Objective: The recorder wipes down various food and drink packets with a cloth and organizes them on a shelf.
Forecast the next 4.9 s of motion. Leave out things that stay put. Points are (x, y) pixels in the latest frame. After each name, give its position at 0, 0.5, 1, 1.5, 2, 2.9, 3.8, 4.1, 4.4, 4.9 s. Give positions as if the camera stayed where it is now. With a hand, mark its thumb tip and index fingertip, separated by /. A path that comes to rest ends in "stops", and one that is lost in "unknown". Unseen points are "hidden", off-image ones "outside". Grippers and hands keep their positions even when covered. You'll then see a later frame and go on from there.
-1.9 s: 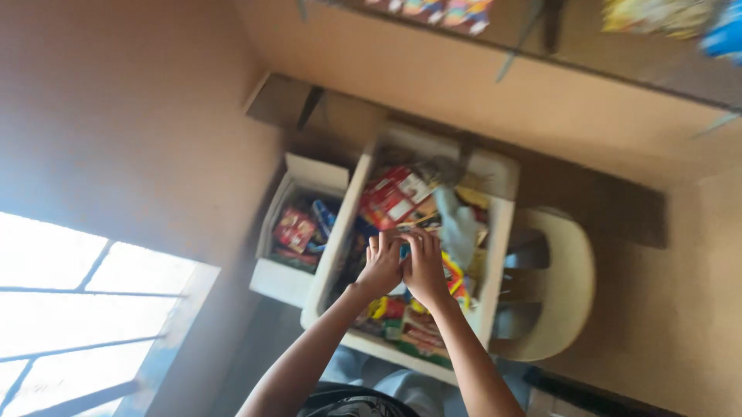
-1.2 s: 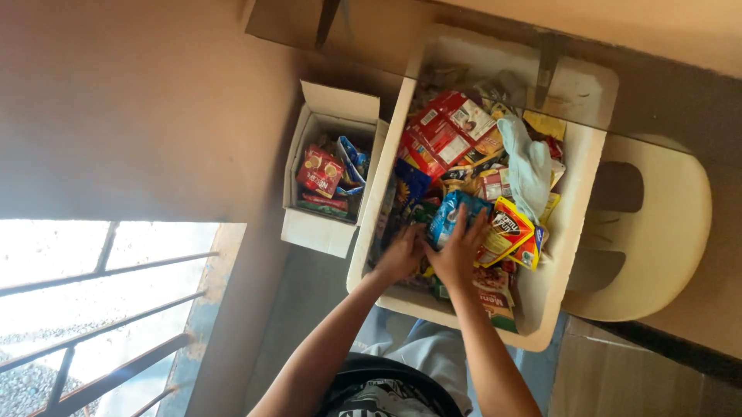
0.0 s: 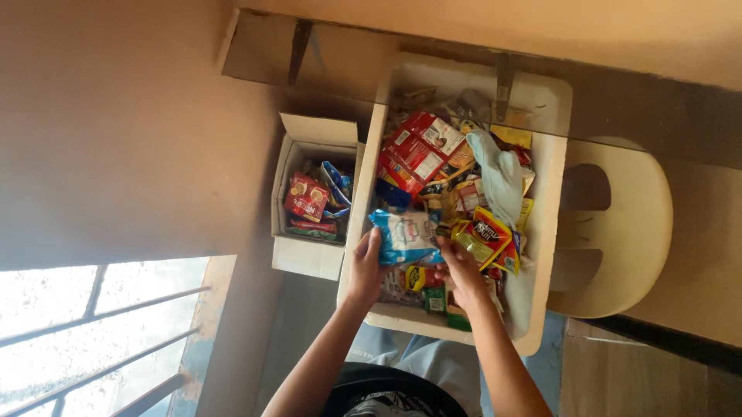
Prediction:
blue Bear Brand milk pouch: (407, 236) (403, 251) (402, 254) (412, 252) (415, 275) (417, 254) (422, 251) stops
left hand: (375, 232)/(389, 231) (370, 245)/(373, 248) (367, 252)/(375, 257) (357, 253)/(366, 259) (365, 248)/(368, 263) (382, 261)/(393, 263) (392, 271)/(392, 265) (402, 277)/(396, 268) (394, 274)/(392, 271) (407, 274)/(398, 248)
right hand: (443, 239)/(441, 248) (433, 249)/(425, 245) (436, 257)/(433, 246) (467, 249)/(464, 235) (475, 249)/(461, 262) (462, 231)/(454, 231) (454, 254)/(446, 236) (447, 231)/(456, 222) (454, 226)/(462, 221) (496, 206)/(505, 193)

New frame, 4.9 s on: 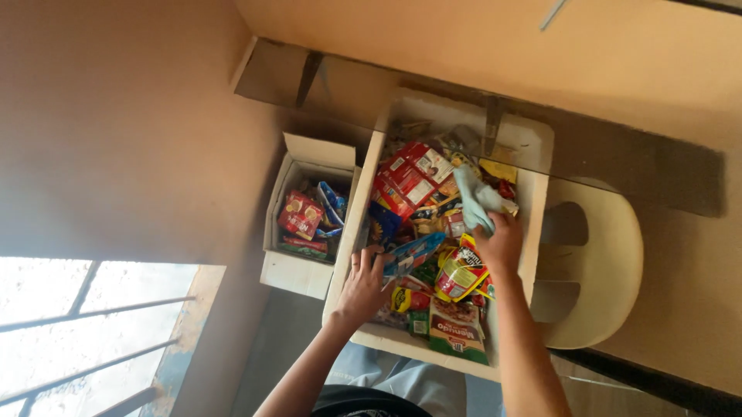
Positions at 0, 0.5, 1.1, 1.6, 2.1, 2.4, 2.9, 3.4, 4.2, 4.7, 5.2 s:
blue Bear Brand milk pouch: (413, 254) (402, 262) (384, 277) (384, 277) (384, 277) (384, 277) (404, 246) (397, 291) (415, 230) (405, 212) (404, 252)
light blue cloth: (477, 202) (415, 268) (426, 257) (429, 244) (423, 271) (437, 274) (519, 250) (397, 229) (396, 252) (386, 228) (425, 207)
left hand: (395, 281)/(387, 255) (409, 252)/(409, 242) (394, 259)/(394, 243) (417, 229)/(406, 206) (417, 268)/(451, 235) (419, 222)/(428, 187) (402, 260)/(401, 229) (406, 282)/(407, 242) (371, 236)/(407, 237) (389, 242)/(410, 232) (398, 288)/(407, 254)
right hand: (479, 224)/(487, 212) (461, 256)/(436, 241) (447, 252)/(436, 230) (449, 232)/(454, 209) (413, 291)/(462, 206) (466, 253)/(456, 227) (550, 253)/(542, 227) (419, 233)/(416, 212) (396, 286)/(400, 254) (397, 258)/(400, 229) (427, 229)/(428, 210)

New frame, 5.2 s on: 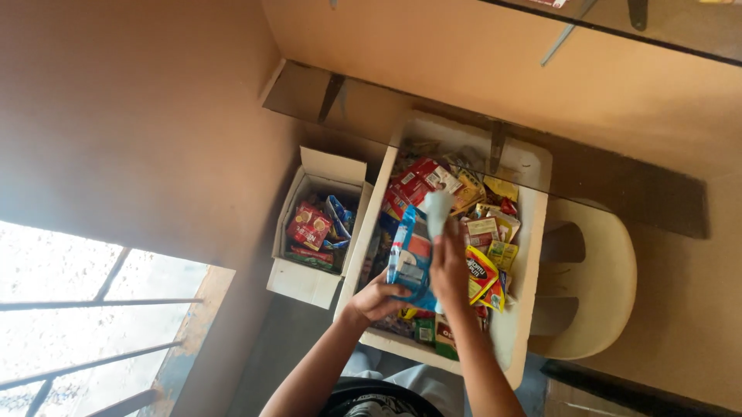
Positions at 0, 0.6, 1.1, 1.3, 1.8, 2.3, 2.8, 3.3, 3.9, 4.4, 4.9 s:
blue Bear Brand milk pouch: (413, 258) (420, 253) (423, 238) (431, 252) (429, 258) (419, 253) (409, 261) (413, 266) (414, 279) (405, 280) (394, 281)
light blue cloth: (437, 215) (450, 240) (431, 295) (422, 319) (469, 326) (482, 247) (435, 222) (436, 250) (454, 267) (437, 266) (431, 285)
left hand: (404, 294)/(413, 263) (411, 294)/(420, 251) (437, 292)/(430, 232) (430, 287)/(419, 235) (387, 237)/(425, 240) (384, 240)/(416, 242) (396, 246)/(418, 239) (392, 247)/(415, 248) (416, 263)/(403, 238) (423, 260)/(427, 253) (413, 252)/(413, 255)
right hand: (437, 237)/(438, 220) (461, 242)/(455, 233) (427, 263)/(425, 241) (445, 272)/(437, 254) (461, 264)/(460, 258) (483, 264)/(475, 238) (427, 253)/(435, 224) (451, 263)/(450, 230) (465, 264)/(460, 254) (478, 261)/(464, 252) (471, 278)/(464, 277)

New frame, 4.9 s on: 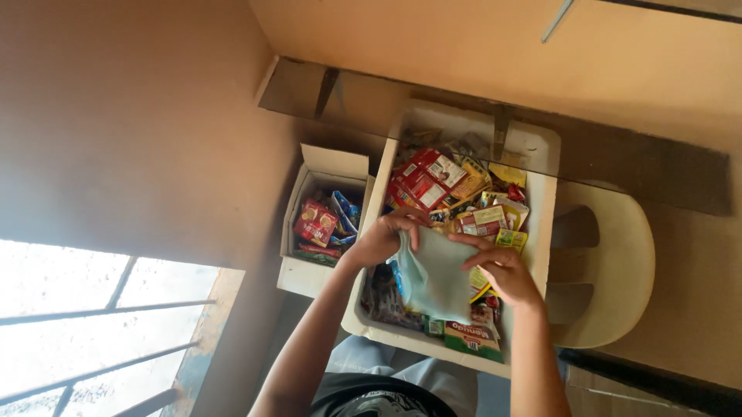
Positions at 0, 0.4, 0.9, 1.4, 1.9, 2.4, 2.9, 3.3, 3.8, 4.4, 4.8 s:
blue Bear Brand milk pouch: (398, 278) (398, 278) (415, 266) (436, 252) (425, 229) (409, 224) (415, 246) (437, 231) (408, 230) (415, 230) (420, 259)
light blue cloth: (436, 275) (437, 272) (457, 244) (412, 262) (417, 255) (464, 238) (454, 211) (412, 250) (426, 250) (455, 259) (466, 258)
left hand: (416, 243)/(416, 245) (448, 247)/(471, 239) (419, 282)/(388, 262) (402, 271)/(407, 258) (404, 263)/(411, 241) (396, 249)/(400, 219) (397, 280)/(402, 233) (401, 267)/(410, 236) (393, 264)/(389, 216) (406, 274)/(430, 240) (398, 241)/(385, 209)
right hand: (477, 265)/(470, 265) (447, 278)/(444, 248) (459, 249)/(459, 247) (415, 286)/(394, 256) (423, 290)/(394, 257) (450, 256)/(460, 237) (452, 222)/(446, 215) (415, 269)/(404, 243) (423, 280)/(419, 247) (484, 248)/(449, 231) (454, 251)/(437, 240)

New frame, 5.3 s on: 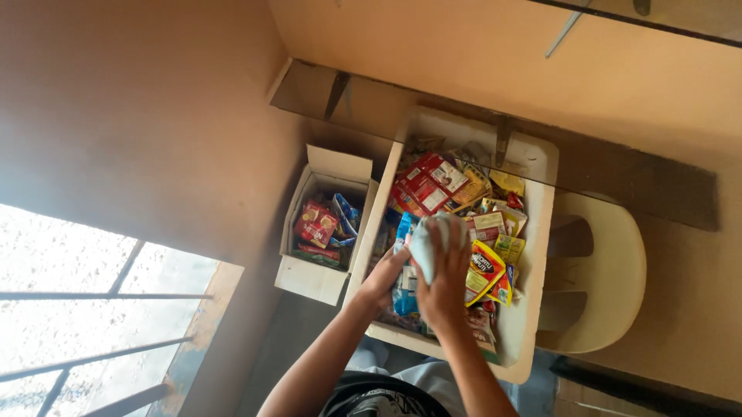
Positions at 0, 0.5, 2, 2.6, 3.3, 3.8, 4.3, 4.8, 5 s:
blue Bear Brand milk pouch: (406, 261) (403, 232) (410, 235) (439, 246) (436, 243) (428, 243) (421, 263) (413, 271) (415, 241)
light blue cloth: (436, 241) (445, 283) (402, 285) (459, 250) (495, 253) (541, 261) (458, 247) (446, 256) (416, 280)
left hand: (407, 237)/(423, 240) (373, 203)/(406, 209) (379, 217)/(403, 221) (449, 247)/(438, 211) (413, 260)/(423, 237) (408, 234)/(418, 223) (422, 244)/(430, 235) (402, 242)/(415, 242) (391, 233)/(412, 238)
right hand: (430, 255)/(452, 220) (440, 314)/(434, 279) (398, 314)/(400, 279) (471, 246)/(445, 229) (508, 249)/(485, 235) (529, 264)/(536, 251) (441, 260)/(467, 232) (432, 259)/(451, 236) (390, 304)/(401, 270)

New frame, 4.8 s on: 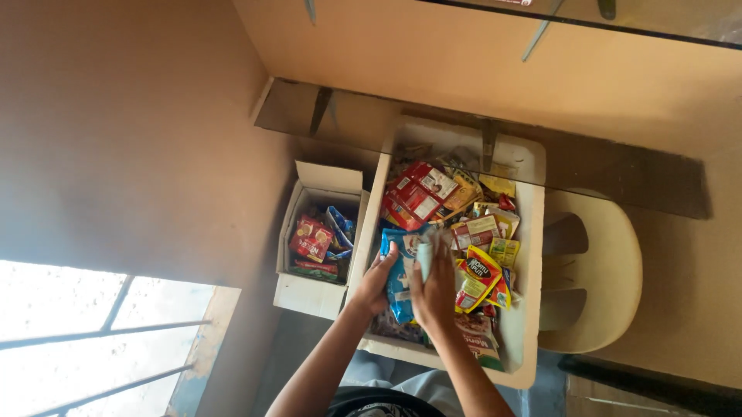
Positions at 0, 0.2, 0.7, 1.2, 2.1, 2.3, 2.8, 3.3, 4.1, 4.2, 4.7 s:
blue Bear Brand milk pouch: (402, 272) (403, 243) (388, 243) (475, 243) outside outside outside outside outside stops
light blue cloth: (431, 255) (404, 280) (437, 282) (430, 294) hidden hidden hidden hidden hidden hidden hidden
left hand: (390, 244)/(403, 244) (379, 236)/(400, 240) (359, 216)/(383, 218) (459, 234)/(463, 223) outside outside outside outside outside outside outside
right hand: (419, 259)/(437, 235) (381, 306)/(390, 272) (427, 271)/(434, 244) (493, 254)/(487, 232) outside outside outside outside outside outside outside

